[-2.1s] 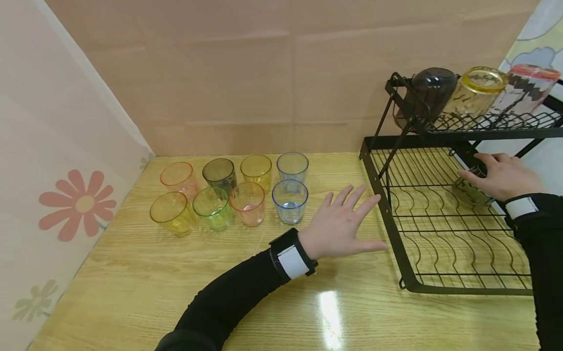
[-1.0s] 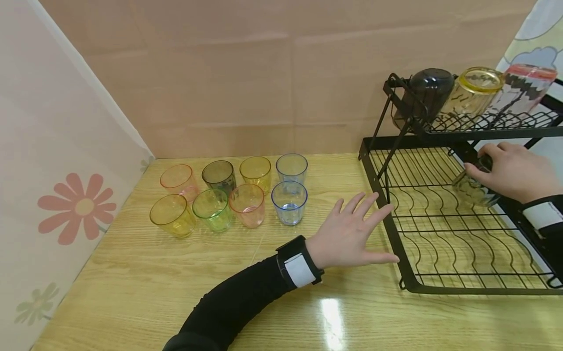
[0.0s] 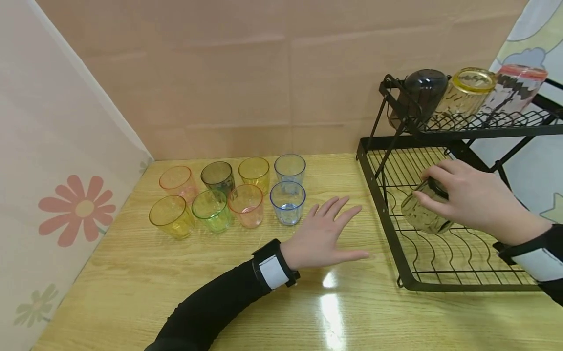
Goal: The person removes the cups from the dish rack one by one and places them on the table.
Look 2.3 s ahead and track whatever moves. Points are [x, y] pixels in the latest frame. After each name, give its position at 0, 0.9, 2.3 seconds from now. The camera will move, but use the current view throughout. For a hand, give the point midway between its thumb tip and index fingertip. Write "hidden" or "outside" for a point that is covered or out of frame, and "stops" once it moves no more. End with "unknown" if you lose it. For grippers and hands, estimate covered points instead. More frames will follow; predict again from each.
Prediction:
smoky gray transparent cup: [427, 208] [367, 221] [296, 235]
left hand: [371, 231] [330, 228] [296, 212]
right hand: [429, 188] [367, 204] [315, 237]

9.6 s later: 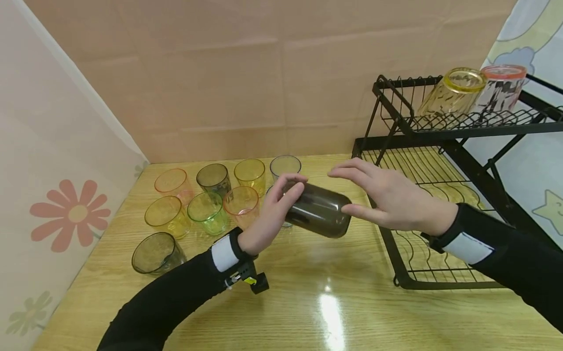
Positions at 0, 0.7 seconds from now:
tall dark brown cup: [318, 210] [235, 257]
left hand: [309, 184] [248, 243]
right hand: [341, 190] [363, 165]

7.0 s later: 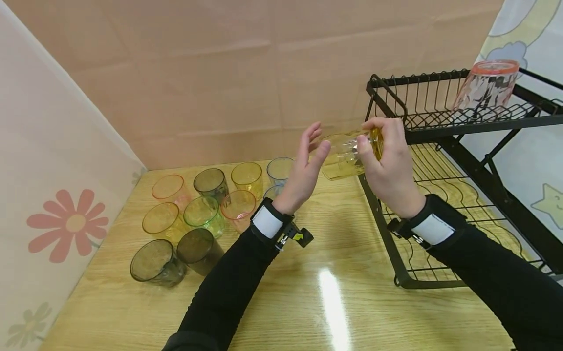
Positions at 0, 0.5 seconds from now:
yellow transparent cup: [348, 154] [334, 162]
left hand: [331, 129] [322, 140]
right hand: [371, 132] [350, 145]

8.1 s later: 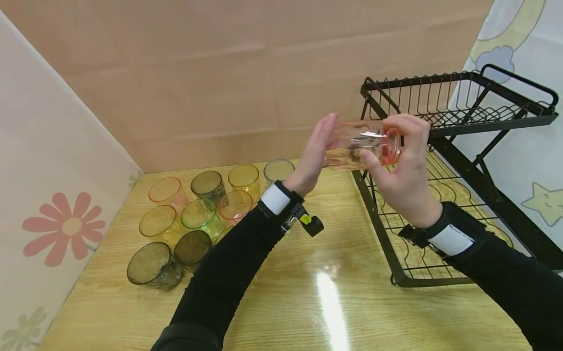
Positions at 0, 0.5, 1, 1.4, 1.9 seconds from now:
pink transparent cup: [362, 144] [344, 162] [316, 226] [294, 246] [288, 250]
left hand: [341, 113] [342, 134] [329, 198] [314, 241] [304, 254]
right hand: [383, 134] [363, 161] [351, 210] [343, 234] [339, 231]

